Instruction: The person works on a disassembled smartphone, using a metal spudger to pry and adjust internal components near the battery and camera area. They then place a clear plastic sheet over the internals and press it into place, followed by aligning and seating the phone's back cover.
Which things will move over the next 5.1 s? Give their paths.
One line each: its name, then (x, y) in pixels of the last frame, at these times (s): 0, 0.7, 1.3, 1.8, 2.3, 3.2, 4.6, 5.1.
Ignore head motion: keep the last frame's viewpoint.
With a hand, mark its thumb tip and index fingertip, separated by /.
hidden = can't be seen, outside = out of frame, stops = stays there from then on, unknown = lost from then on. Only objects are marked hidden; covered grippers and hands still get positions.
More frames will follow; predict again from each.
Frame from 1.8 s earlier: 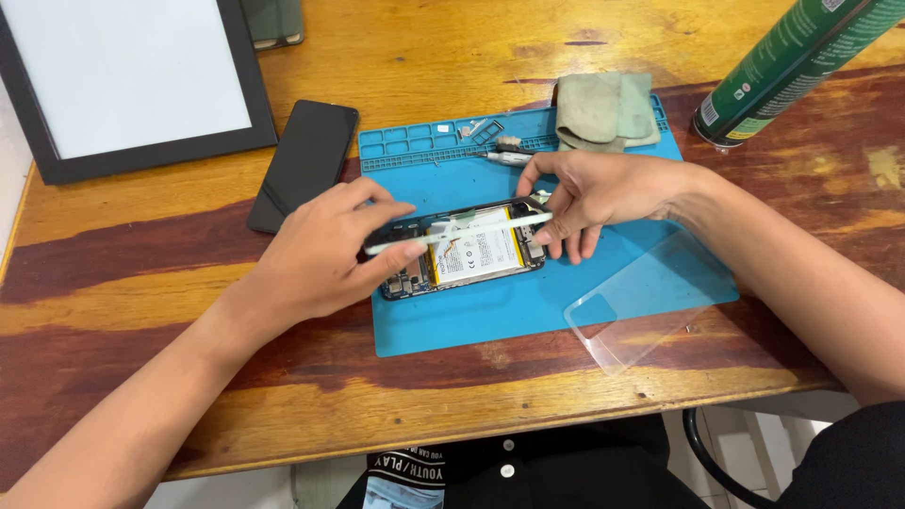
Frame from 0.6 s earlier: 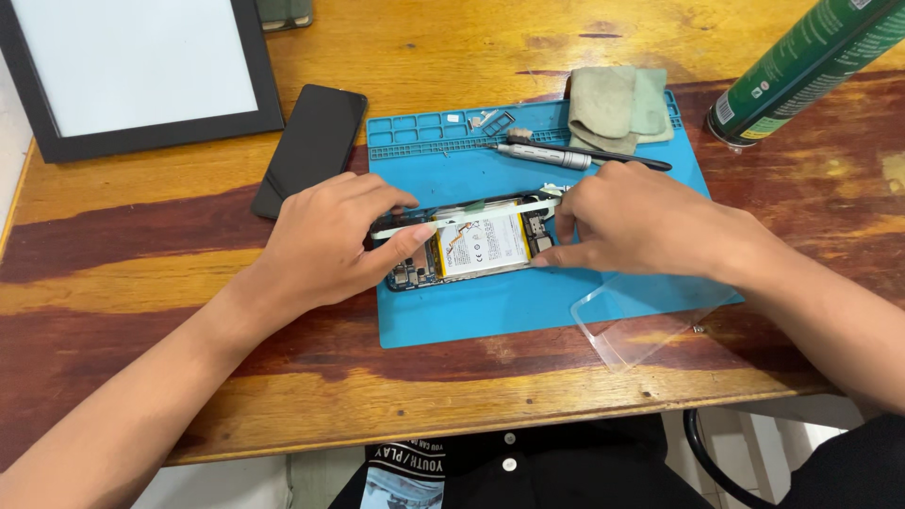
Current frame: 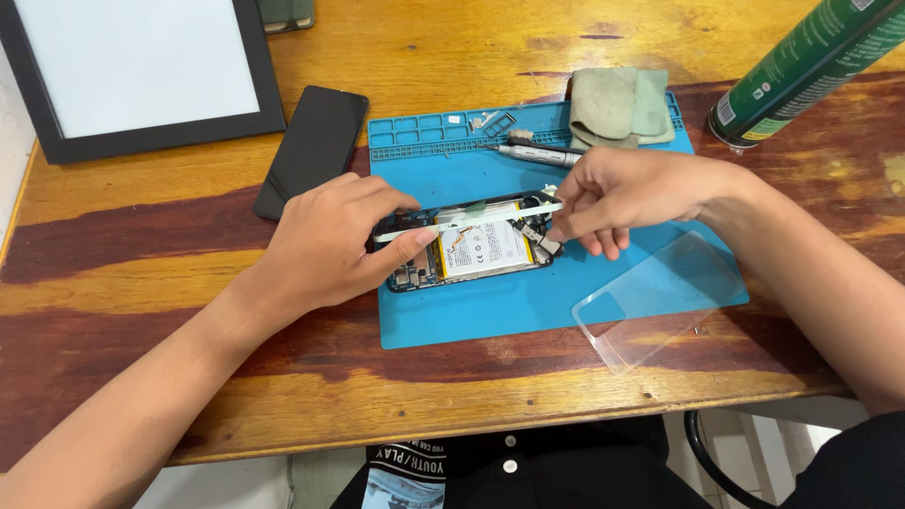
pale green phone back frame: (468, 218) (470, 217) (470, 218) (469, 218) (469, 218) (467, 219) (465, 241) (463, 242)
small black and silver speaker module: (542, 239) (553, 223) (545, 236) (539, 245) stops
left hand: (429, 238)/(409, 210) (429, 238)/(409, 211) (429, 240)/(408, 211) (428, 238)/(409, 213) (428, 238)/(409, 213) (430, 242)/(410, 213) (435, 297)/(422, 214) (430, 302)/(420, 215)
right hand: (555, 236)/(578, 250) (572, 226)/(556, 215) (548, 233)/(553, 236) (532, 236)/(565, 248) (528, 240)/(570, 252) (541, 248)/(566, 249) (549, 283)/(522, 198) (535, 283)/(524, 204)

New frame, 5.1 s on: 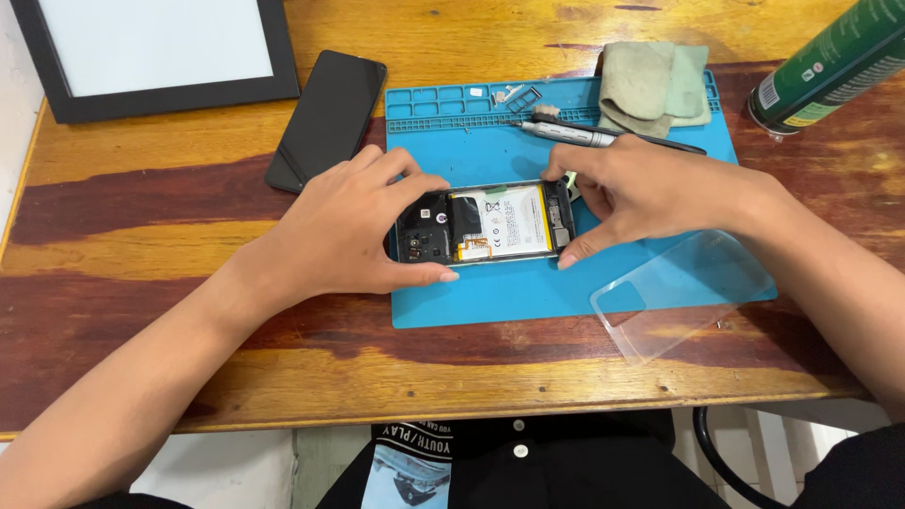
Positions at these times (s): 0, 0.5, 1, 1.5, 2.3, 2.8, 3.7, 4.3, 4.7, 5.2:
left hand: (447, 283)/(440, 193) (429, 285)/(420, 195) (428, 299)/(422, 185) (424, 263)/(421, 194) (401, 264)/(388, 272) (394, 253)/(392, 254) (404, 281)/(405, 259) (409, 268)/(389, 275) (393, 267)/(391, 269) (403, 262)/(399, 258)
right hand: (557, 269)/(549, 186) (562, 272)/(552, 178) (561, 267)/(551, 178) (565, 246)/(548, 179) (563, 233)/(552, 171) (563, 236)/(552, 172) stops

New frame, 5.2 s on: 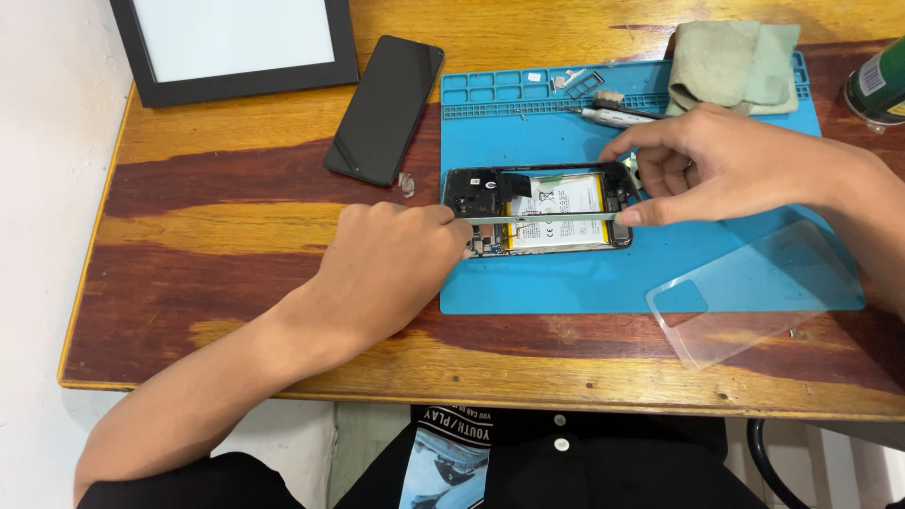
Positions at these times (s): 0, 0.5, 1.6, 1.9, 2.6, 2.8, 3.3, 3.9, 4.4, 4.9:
left hand: (451, 244)/(447, 241) (458, 256)/(441, 249) (444, 265)/(429, 275) (443, 266)/(428, 275) (466, 296)/(433, 276) (466, 296)/(432, 279) (447, 271)/(440, 268) (453, 288)/(445, 259) (455, 303)/(458, 258) (453, 274)/(452, 253)

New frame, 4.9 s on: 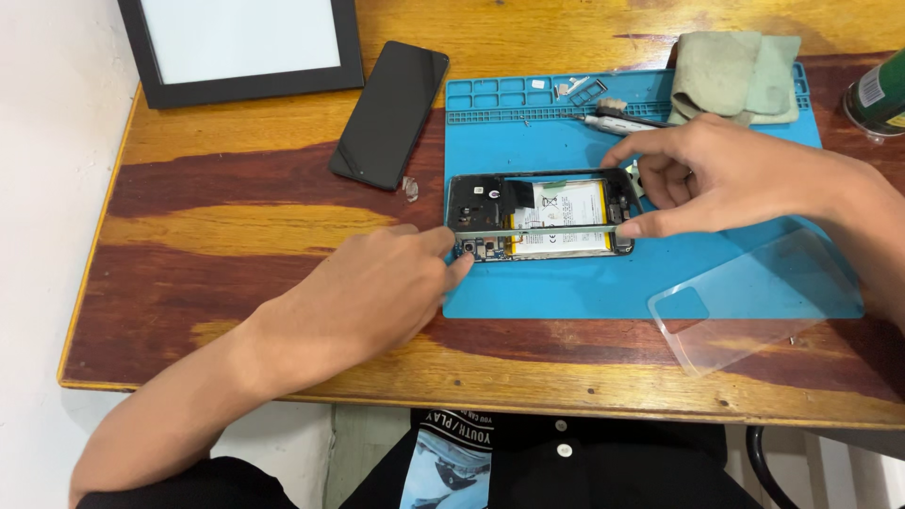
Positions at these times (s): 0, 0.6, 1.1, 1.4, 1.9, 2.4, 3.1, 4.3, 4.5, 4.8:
opened smartphone body with white battery: (543, 221) (548, 216) (570, 193) (575, 192) (555, 197) (550, 196) stops
pale green phone back frame: (542, 205) (549, 208) (571, 187) (575, 187) (556, 195) (553, 194) (544, 198) stops
left hand: (453, 279)/(452, 258) (468, 281)/(440, 237) (484, 244)/(457, 181) (501, 248)/(512, 153) (491, 247)/(498, 150) (491, 249)/(495, 158) (483, 252)/(487, 168) (478, 256)/(487, 159) (475, 245)/(480, 166) (471, 258)/(480, 168)
right hand: (621, 240)/(610, 169) (617, 262)/(612, 163) (648, 236)/(638, 145) (652, 238)/(640, 144) (669, 217)/(632, 145) (660, 204)/(642, 156) (657, 205)/(651, 179) (619, 241)/(609, 131) (619, 243)/(608, 148) (619, 241)/(607, 150)

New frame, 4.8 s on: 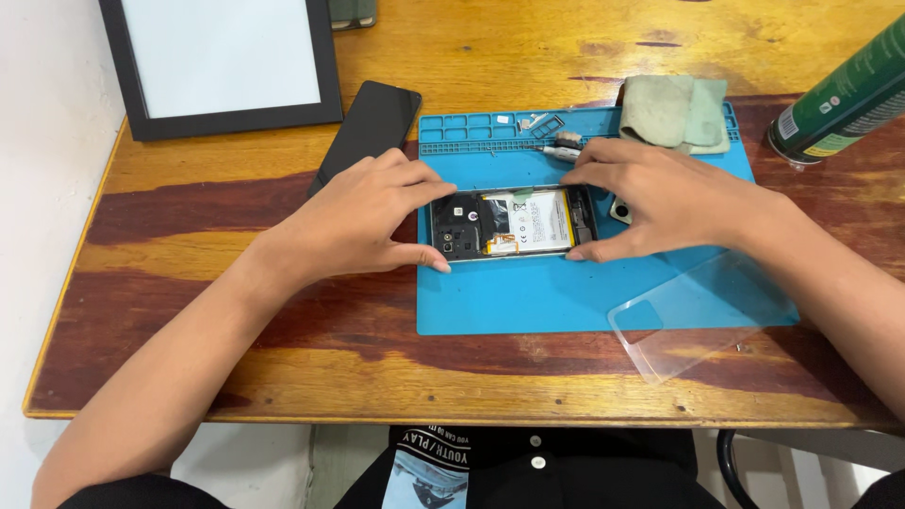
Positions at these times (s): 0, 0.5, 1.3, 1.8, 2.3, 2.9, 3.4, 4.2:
opened smartphone body with white battery: (513, 223) (511, 222) (512, 220) (513, 220) (515, 221) (518, 233) (528, 236) (517, 260)
pale green phone back frame: (513, 222) (511, 220) (512, 218) (513, 220) (515, 221) (518, 230) (529, 230) (516, 271)
left hand: (444, 276)/(451, 193) (448, 275)/(453, 193) (448, 273)/(453, 189) (453, 255)/(456, 201) (455, 255)/(461, 209) (459, 207)/(468, 210) (469, 223)/(479, 208) (493, 287)/(486, 265)
right hand: (580, 259)/(567, 177) (580, 265)/(568, 175) (579, 265)/(571, 172) (574, 263)/(569, 186) (595, 217)/(566, 198) (598, 226)/(582, 220) (590, 241)/(574, 230) (542, 283)/(552, 270)

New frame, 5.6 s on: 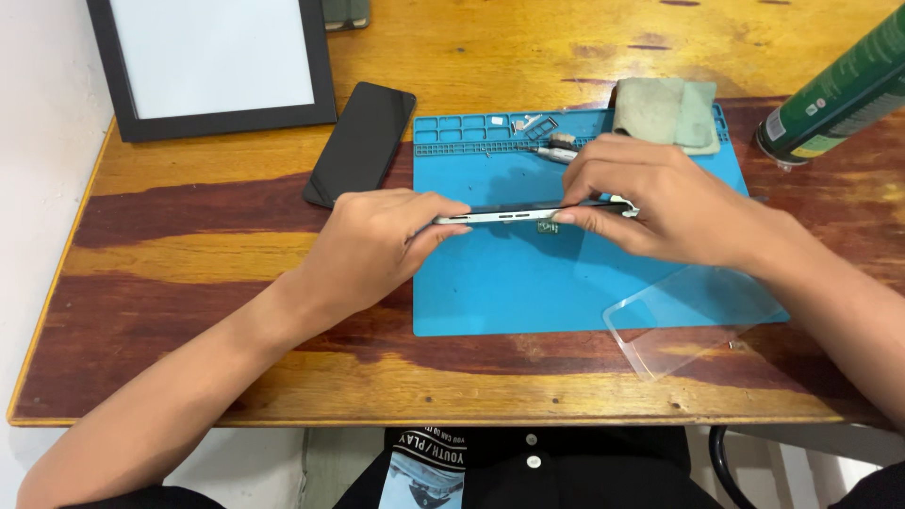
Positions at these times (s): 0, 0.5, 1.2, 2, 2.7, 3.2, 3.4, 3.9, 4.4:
opened smartphone body with white battery: (515, 212) (520, 234) (518, 240) (515, 242) (513, 211) (514, 229) (518, 238) (515, 239) (512, 244)
pale green phone back frame: (515, 216) (520, 236) (518, 243) (515, 245) (513, 215) (514, 229) (518, 238) (515, 239) (512, 244)
left hand: (460, 231)/(459, 211) (456, 279)/(463, 254) (473, 285)/(481, 206) (474, 291)/(474, 206) (446, 231)/(460, 219) (428, 271)/(465, 238) (418, 278)/(457, 257) (479, 286)/(477, 208) (486, 284)/(480, 208)
right hand: (565, 227)/(578, 210) (561, 280)/(560, 187) (579, 281)/(559, 199) (582, 284)/(558, 202) (595, 237)/(580, 202) (578, 276)/(576, 228) (583, 286)/(569, 229) (580, 288)/(550, 197) (576, 289)/(550, 201)

